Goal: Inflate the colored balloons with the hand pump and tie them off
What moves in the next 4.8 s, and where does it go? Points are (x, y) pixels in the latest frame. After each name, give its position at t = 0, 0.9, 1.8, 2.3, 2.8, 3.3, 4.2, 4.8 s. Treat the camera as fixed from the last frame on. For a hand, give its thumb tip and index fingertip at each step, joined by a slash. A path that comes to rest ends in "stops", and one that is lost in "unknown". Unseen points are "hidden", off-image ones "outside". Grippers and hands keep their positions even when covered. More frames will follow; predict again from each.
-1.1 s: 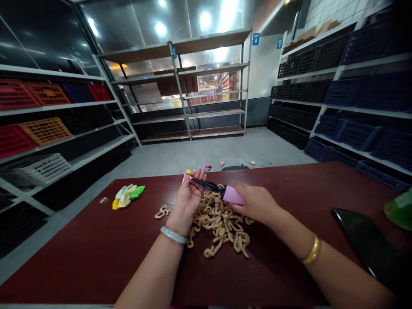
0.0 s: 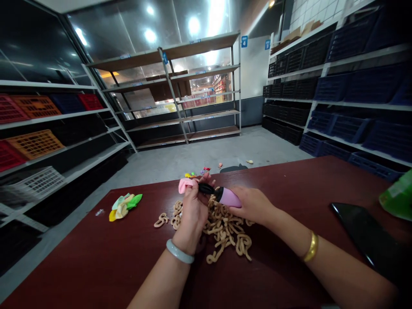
pink balloon: (184, 185) (186, 186) (171, 176) (153, 177) (156, 179) (158, 177) (172, 179) (135, 179)
pink and black hand pump: (231, 198) (230, 201) (230, 200) (225, 203) (230, 204) (225, 206) (229, 207) (231, 211)
left hand: (196, 179)/(199, 181) (197, 181)/(200, 184) (192, 179)/(194, 181) (176, 177)/(177, 182) (180, 179)/(180, 184) (184, 178)/(184, 184) (200, 182)/(199, 189) (163, 177)/(163, 182)
right hand: (229, 207)/(228, 194) (226, 213)/(226, 196) (229, 208)/(227, 190) (224, 213)/(219, 190) (228, 215)/(222, 193) (223, 218)/(218, 195) (225, 219)/(221, 196) (230, 223)/(225, 204)

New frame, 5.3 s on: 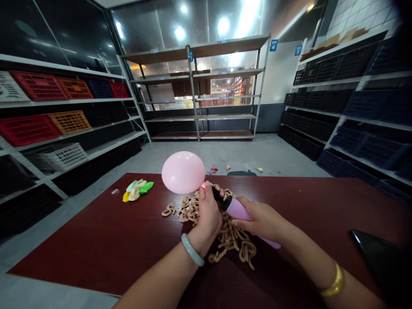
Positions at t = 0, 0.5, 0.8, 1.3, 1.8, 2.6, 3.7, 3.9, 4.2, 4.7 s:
pink balloon: (183, 173) (153, 164) (159, 168) (181, 171) (145, 167) (180, 168) (178, 170) (166, 160) (142, 165) (178, 167)
left hand: (213, 181)/(212, 188) (179, 168)/(180, 174) (183, 170)/(184, 176) (212, 182)/(211, 189) (174, 167)/(174, 172) (209, 178)/(208, 184) (209, 178)/(212, 184) (195, 171)/(196, 177) (174, 166)/(175, 171) (212, 181)/(212, 186)
right hand: (234, 222)/(231, 200) (236, 227)/(230, 205) (244, 227)/(240, 212) (234, 224)/(231, 202) (236, 231)/(230, 211) (233, 225)/(228, 204) (235, 223)/(229, 205) (236, 226)/(229, 208) (243, 231)/(233, 212) (238, 225)/(231, 208)

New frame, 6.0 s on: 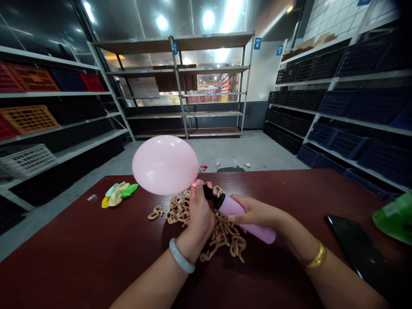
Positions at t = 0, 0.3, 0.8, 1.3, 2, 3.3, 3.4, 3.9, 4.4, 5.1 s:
pink balloon: (165, 165) (151, 163) (132, 162) (163, 164) (118, 161) (143, 165) (155, 166) (150, 161) (123, 160) (158, 160)
pink and black hand pump: (235, 210) (230, 213) (237, 214) (233, 212) (230, 215) (241, 211) (238, 212) (231, 210) (246, 210) (233, 211)
left hand: (204, 180)/(203, 186) (185, 173)/(186, 179) (170, 168)/(171, 174) (202, 179)/(201, 186) (166, 168)/(165, 174) (179, 170)/(181, 176) (188, 173)/(190, 178) (192, 175)/(192, 180) (174, 171)/(174, 175) (199, 178)/(199, 183)
right hand: (229, 222)/(222, 207) (227, 223)/(219, 207) (234, 227)/(225, 212) (227, 223)/(220, 207) (227, 230)/(221, 210) (236, 223)/(229, 209) (233, 222)/(226, 208) (226, 223)/(219, 205) (244, 225)/(234, 211) (227, 222)/(221, 207)

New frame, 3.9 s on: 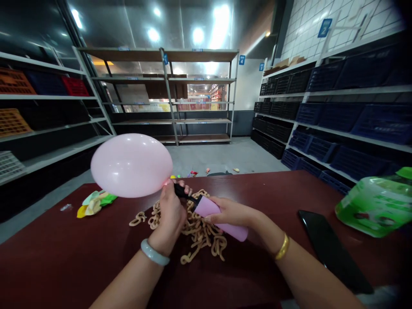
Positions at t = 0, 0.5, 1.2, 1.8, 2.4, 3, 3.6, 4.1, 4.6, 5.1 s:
pink balloon: (132, 166) (103, 165) (140, 164) (89, 171) (145, 163) (87, 175) (137, 166) (137, 159) (140, 160) (150, 159)
pink and black hand pump: (212, 211) (225, 210) (213, 212) (218, 216) (215, 212) (218, 215) (213, 209) (217, 210) (219, 211) (218, 216)
left hand: (174, 179)/(175, 183) (156, 175)/(156, 179) (181, 181)/(181, 187) (150, 173)/(151, 179) (185, 183)/(185, 188) (153, 175)/(154, 179) (183, 182)/(184, 186) (183, 181)/(184, 182) (185, 178)/(186, 181) (183, 178)/(183, 181)
right hand: (207, 223)/(202, 207) (222, 224)/(216, 212) (207, 222)/(204, 209) (215, 227)/(208, 213) (209, 222)/(205, 209) (214, 227)/(207, 213) (208, 221)/(201, 190) (213, 220)/(201, 196) stops

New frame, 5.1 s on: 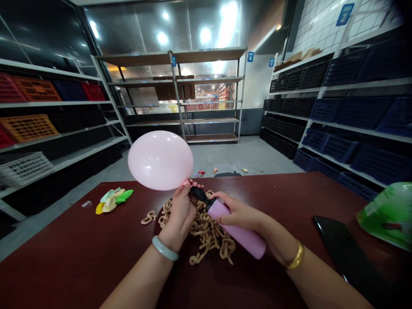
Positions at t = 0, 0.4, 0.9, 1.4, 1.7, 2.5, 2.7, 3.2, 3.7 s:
pink balloon: (160, 160) (138, 164) (159, 156) (185, 153) (216, 149) (155, 146) (153, 160) (168, 146) (146, 154)
pink and black hand pump: (227, 219) (234, 212) (259, 197) (271, 208) stops
tan S-shaped hook: hidden hidden hidden hidden hidden hidden hidden (199, 180) (185, 199)
left hand: (191, 179)/(191, 182) (177, 177)/(178, 179) (186, 178)/(187, 184) (203, 185)/(204, 192) (212, 192)/(211, 198) (160, 172)/(162, 175) (164, 172)/(167, 174) (169, 174)/(170, 177) (161, 171)/(166, 173)
right hand: (220, 222)/(210, 199) (228, 212)/(219, 193) (255, 202)/(251, 188) (218, 189)/(216, 188) (202, 189)/(207, 189) (195, 199)/(199, 198) (198, 197)/(202, 197) (190, 172)/(193, 179) (185, 202)/(189, 198)

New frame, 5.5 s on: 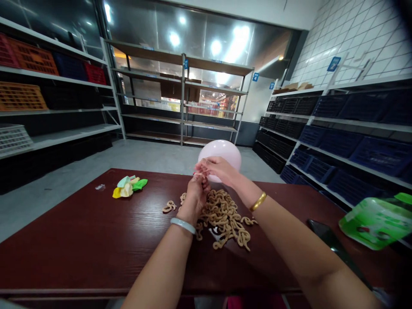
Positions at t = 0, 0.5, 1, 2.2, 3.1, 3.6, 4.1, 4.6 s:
pink balloon: (220, 157) (206, 139) (202, 142) (221, 152) (220, 154) (218, 146) stops
tan S-shaped hook: (202, 174) (201, 180) (204, 179) (222, 190) (224, 187) stops
left hand: (208, 175)/(202, 179) (204, 170)/(201, 172) (208, 178)/(202, 176) (220, 181)/(222, 180) (223, 182)/(225, 180) stops
right hand: (200, 163)/(199, 170) (199, 174)/(196, 176) unknown

